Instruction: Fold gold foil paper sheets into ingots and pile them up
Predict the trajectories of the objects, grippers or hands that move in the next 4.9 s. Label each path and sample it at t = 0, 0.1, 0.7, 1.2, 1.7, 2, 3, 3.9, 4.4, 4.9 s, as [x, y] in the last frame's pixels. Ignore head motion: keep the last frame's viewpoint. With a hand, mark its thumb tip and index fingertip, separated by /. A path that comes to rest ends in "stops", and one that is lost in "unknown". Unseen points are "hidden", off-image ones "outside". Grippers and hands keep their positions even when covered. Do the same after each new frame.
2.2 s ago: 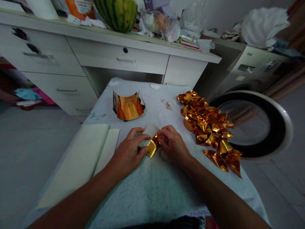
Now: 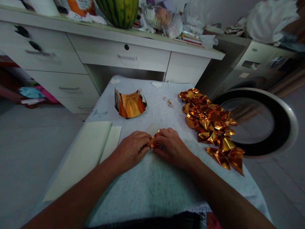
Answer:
left hand: [148, 147]/[151, 150] [149, 147]/[150, 150] [148, 144]/[147, 147] [146, 144]/[146, 146] [145, 144]/[145, 147] [144, 144]/[145, 147] [144, 144]/[153, 140] stops
right hand: [154, 151]/[155, 147] [155, 149]/[154, 147] [156, 144]/[157, 145] [155, 143]/[156, 145] [156, 143]/[156, 145] [156, 143]/[156, 144] [154, 142]/[155, 141] [150, 143]/[155, 140] [158, 142]/[155, 139] [163, 143]/[157, 137]

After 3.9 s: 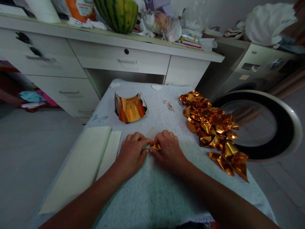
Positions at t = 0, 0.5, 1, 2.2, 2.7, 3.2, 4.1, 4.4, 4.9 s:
gold foil sheet with white backing: [153, 142] [153, 142] [154, 142] [156, 141] [155, 141] [154, 135] [152, 138] [152, 134] [153, 131]
left hand: [147, 149]/[153, 144] [145, 149]/[153, 144] [146, 149]/[153, 145] [150, 149]/[151, 140] [150, 148]/[148, 129] [148, 141]/[141, 122] [140, 132]/[140, 124] [141, 133]/[135, 126] [151, 141]/[147, 128]
right hand: [151, 149]/[156, 145] [159, 147]/[156, 144] [164, 148]/[158, 142] [162, 138]/[162, 132] [163, 140]/[162, 135] [161, 141]/[162, 135] [161, 144]/[159, 139] [160, 142]/[160, 138] [157, 141]/[164, 131]

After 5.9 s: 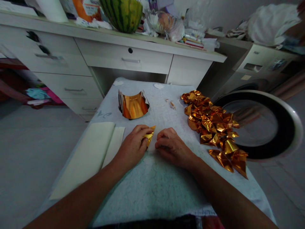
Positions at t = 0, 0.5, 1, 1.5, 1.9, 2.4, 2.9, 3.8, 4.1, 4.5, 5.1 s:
left hand: [146, 139]/[154, 132] [148, 140]/[153, 136] [147, 143]/[152, 140] [146, 143]/[152, 141] [147, 143]/[152, 142] [147, 144]/[152, 144] [149, 145]/[153, 143] [149, 147]/[152, 145] [150, 148]/[152, 144] [150, 147]/[153, 144] [146, 145]/[153, 143]
right hand: [161, 148]/[156, 150] [155, 147]/[152, 150] [155, 143]/[153, 145] stops

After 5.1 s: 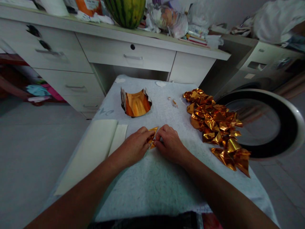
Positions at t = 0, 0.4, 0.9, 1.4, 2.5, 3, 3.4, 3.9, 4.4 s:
left hand: [149, 143]/[155, 141] [152, 145]/[156, 141] [152, 146]/[156, 140] [152, 146]/[156, 141] [150, 145]/[158, 137] [151, 144]/[153, 124] [148, 132]/[149, 125] [146, 133]/[151, 133] [149, 137]/[152, 139]
right hand: [156, 141]/[157, 142] [156, 141]/[157, 141] [157, 140]/[156, 141] [154, 142]/[158, 140] [159, 130]/[154, 127] [162, 131]/[161, 132] [163, 133]/[164, 129] [160, 141]/[161, 141] [162, 142]/[159, 146]

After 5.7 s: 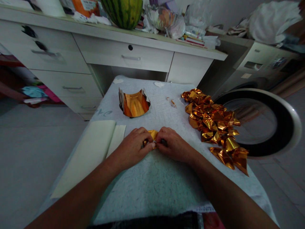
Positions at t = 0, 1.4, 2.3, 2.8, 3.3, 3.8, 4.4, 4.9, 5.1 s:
right hand: [158, 145]/[159, 147] [164, 142]/[157, 142] [160, 144]/[158, 143] [160, 143]/[157, 144] [156, 144]/[156, 144] [154, 146]/[155, 144] [162, 145]/[156, 144] [166, 147]/[156, 144] [166, 146]/[157, 144]

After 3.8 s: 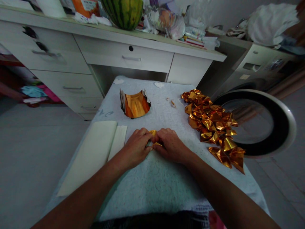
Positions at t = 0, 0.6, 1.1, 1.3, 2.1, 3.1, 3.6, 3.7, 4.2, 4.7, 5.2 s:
left hand: [152, 146]/[154, 145] [150, 147]/[154, 145] [149, 148]/[154, 145] [149, 147]/[154, 145] [150, 147]/[154, 144] [142, 145]/[154, 143] [142, 143]/[148, 142] [143, 143]/[148, 142] [145, 141]/[149, 140] [151, 146]/[154, 140] [148, 142]/[152, 141]
right hand: [154, 146]/[156, 144] [163, 145]/[157, 144] [166, 146]/[157, 144] [166, 146]/[157, 144] [159, 145]/[156, 144] [150, 148]/[155, 143] [157, 145]/[159, 146] [158, 146]/[157, 147] [159, 146]/[155, 149] [168, 141]/[161, 142] [164, 145]/[162, 142]

